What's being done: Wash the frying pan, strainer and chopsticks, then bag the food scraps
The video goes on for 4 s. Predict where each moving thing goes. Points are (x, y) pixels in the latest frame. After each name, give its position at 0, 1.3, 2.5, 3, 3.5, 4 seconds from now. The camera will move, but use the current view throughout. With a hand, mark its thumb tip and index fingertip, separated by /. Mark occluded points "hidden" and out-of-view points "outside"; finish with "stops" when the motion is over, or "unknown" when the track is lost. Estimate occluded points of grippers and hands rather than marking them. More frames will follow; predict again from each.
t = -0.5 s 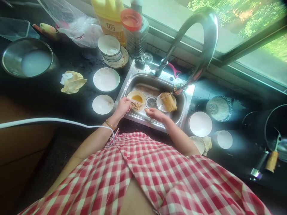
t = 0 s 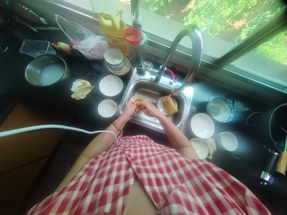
left hand: (138, 106)/(136, 104) (133, 107)/(132, 104) (130, 108)/(129, 105) (130, 108)/(129, 106) (130, 108)/(129, 106) (134, 107)/(133, 105)

